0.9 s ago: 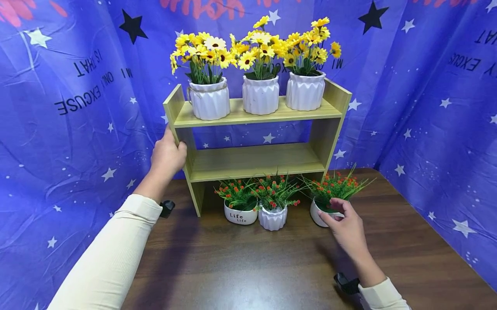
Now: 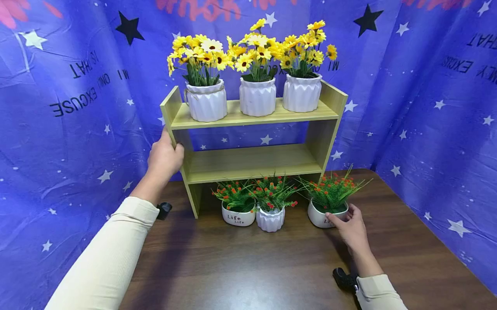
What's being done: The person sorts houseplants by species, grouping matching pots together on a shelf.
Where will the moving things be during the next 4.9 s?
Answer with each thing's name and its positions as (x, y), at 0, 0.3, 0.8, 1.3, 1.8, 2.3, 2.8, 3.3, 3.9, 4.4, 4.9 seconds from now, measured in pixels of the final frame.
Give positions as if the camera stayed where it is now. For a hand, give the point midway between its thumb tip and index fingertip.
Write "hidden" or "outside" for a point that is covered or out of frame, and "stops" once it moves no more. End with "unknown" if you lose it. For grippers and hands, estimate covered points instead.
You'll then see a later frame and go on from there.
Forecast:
oval white "Life" pot with orange flowers: (328, 207) (328, 207) (329, 206) (329, 204) (334, 191) (337, 178) (316, 165) (299, 159) (295, 152) (294, 148) (293, 147)
right hand: (341, 211) (337, 209) (336, 209) (337, 207) (343, 195) (345, 182) (325, 166) (307, 159) (302, 154) (300, 150) (300, 148)

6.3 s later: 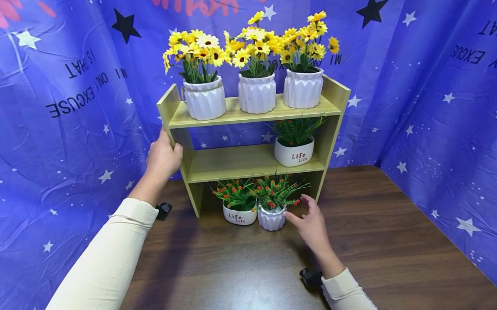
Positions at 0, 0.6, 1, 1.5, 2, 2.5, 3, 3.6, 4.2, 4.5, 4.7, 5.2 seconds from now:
ribbed white pot with orange flowers: (272, 208) (272, 208) (272, 208) (273, 207) (273, 207) (279, 207) (282, 198) (279, 176) (262, 157) (259, 153) (255, 149) (252, 146)
right hand: (293, 204) (282, 211) (276, 212) (274, 210) (276, 208) (282, 206) (286, 199) (281, 177) (264, 156) (261, 150) (258, 145) (255, 142)

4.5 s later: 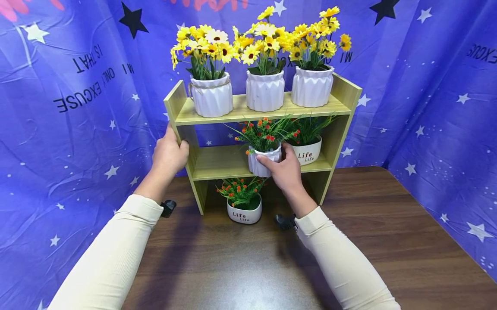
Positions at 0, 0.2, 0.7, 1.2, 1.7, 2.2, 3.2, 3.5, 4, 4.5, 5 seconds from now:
right hand: (268, 149) (265, 144) (261, 141) (264, 140) (267, 142) (280, 172) (255, 207) (252, 204) (251, 203) (250, 210) (251, 204)

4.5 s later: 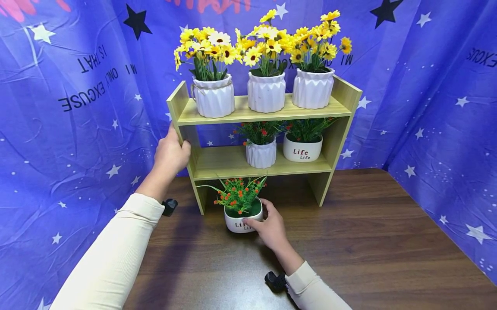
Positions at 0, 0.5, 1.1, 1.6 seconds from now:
oval white "Life" pot with orange flowers: (243, 211) (244, 206) (230, 170) (222, 161)
right hand: (250, 210) (252, 204) (240, 169) (232, 162)

